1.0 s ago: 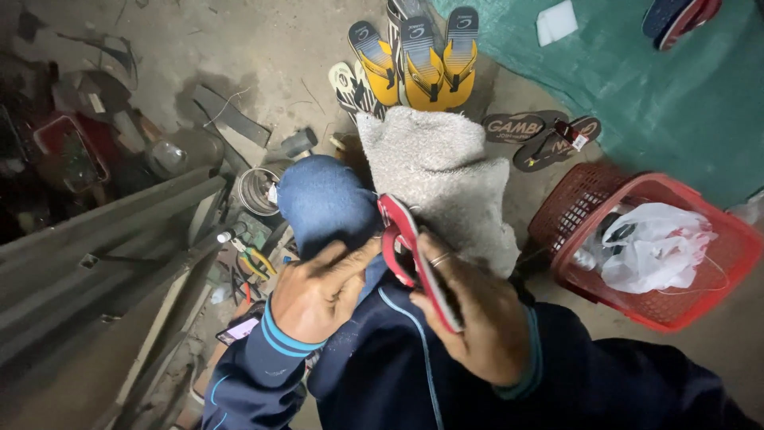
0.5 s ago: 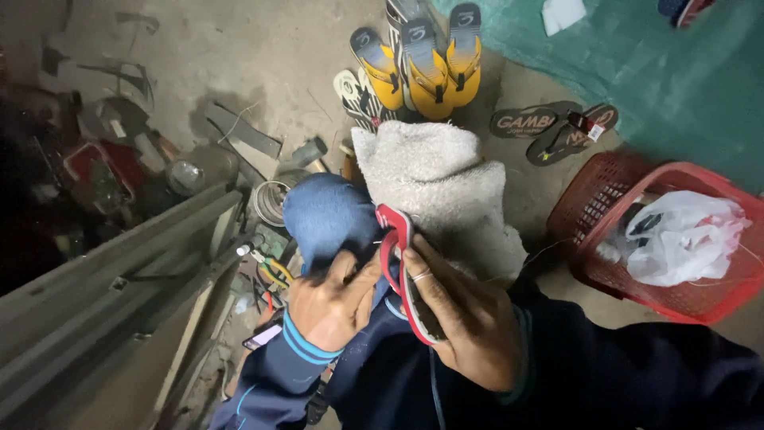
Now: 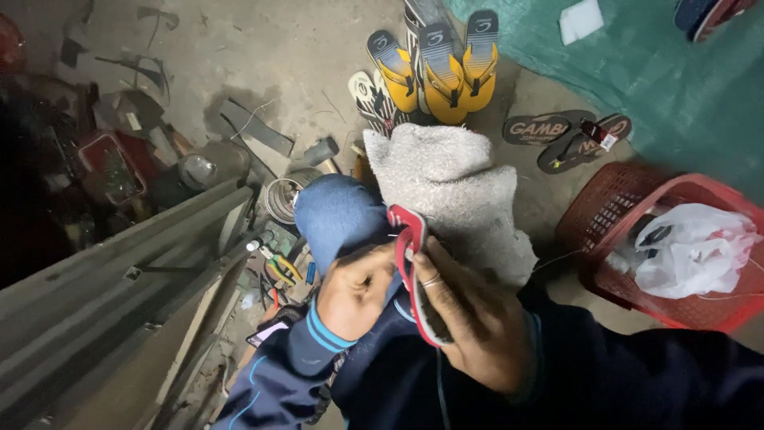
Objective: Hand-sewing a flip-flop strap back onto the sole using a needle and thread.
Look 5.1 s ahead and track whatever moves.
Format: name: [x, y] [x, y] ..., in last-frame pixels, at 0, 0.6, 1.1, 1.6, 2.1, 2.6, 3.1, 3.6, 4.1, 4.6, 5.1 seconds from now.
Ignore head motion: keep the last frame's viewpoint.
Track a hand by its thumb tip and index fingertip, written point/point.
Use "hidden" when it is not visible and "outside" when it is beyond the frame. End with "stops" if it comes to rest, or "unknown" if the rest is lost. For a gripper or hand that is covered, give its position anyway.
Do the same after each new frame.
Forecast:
red flip-flop: [415, 274] [376, 283] [386, 291] [411, 289] [406, 291] [405, 280] [391, 287] [385, 290] [417, 269] [423, 268] [430, 263]
white sewing thread: hidden hidden [405, 258] [416, 253] [413, 247] [413, 234] [401, 245] [360, 267] [354, 277] [362, 254] [379, 242]
sewing awl needle: hidden hidden hidden hidden hidden hidden [344, 282] [345, 279] [312, 322] [339, 267] [368, 257]
left hand: [384, 272]/[405, 246] [359, 269]/[364, 254] [359, 269]/[370, 257] [376, 268]/[395, 257] [377, 269]/[389, 262] [375, 259]/[382, 254] [373, 270]/[346, 294] [381, 275]/[347, 288] [333, 303]/[313, 334] [345, 267]/[359, 275] [379, 253]/[372, 242]
right hand: [427, 304]/[424, 254] [511, 233]/[502, 209] [430, 276]/[431, 275] [434, 271]/[414, 256] [428, 250]/[416, 241] [433, 249]/[418, 215] [429, 256]/[414, 223] outside/[432, 410] [421, 329]/[437, 251] [444, 300]/[479, 312] [452, 291]/[470, 301]

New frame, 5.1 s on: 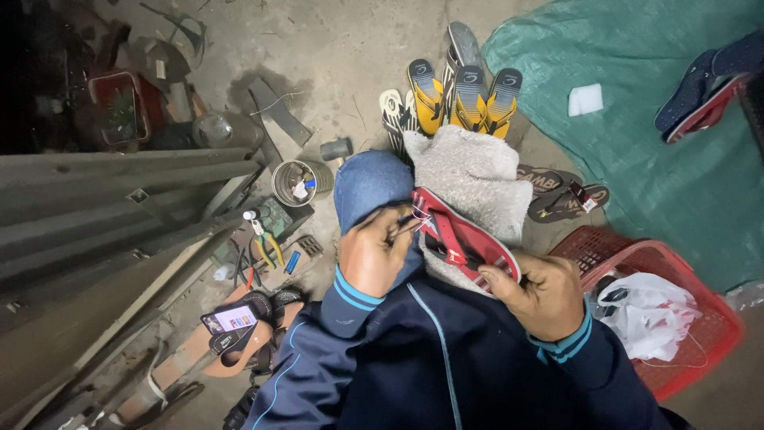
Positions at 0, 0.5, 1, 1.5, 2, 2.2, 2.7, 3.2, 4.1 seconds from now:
red flip-flop: [466, 242] [462, 243] [453, 254] [432, 254] [435, 254] [444, 254] [446, 255] [456, 247] [435, 250]
white sewing thread: [418, 215] [407, 209] [528, 215] [467, 217] [475, 263] [481, 259] [485, 276] hidden hidden
sewing awl needle: [403, 227] [406, 234] [409, 251] [397, 257] [396, 256] [404, 256] [410, 255] [419, 247] [382, 245]
left hand: [417, 225]/[411, 213] [421, 230]/[416, 229] [416, 246]/[412, 249] [404, 252]/[410, 237] [412, 251]/[417, 245] [425, 256]/[427, 239] [425, 254]/[430, 240] [428, 248]/[432, 236] [399, 235]/[408, 229]
right hand: [485, 269]/[495, 284] [473, 276]/[491, 294] [638, 195]/[636, 213] [494, 218]/[511, 197] [517, 272]/[502, 285] [482, 339]/[474, 240] [473, 339]/[493, 308] [486, 313]/[532, 329] [456, 228]/[455, 222]

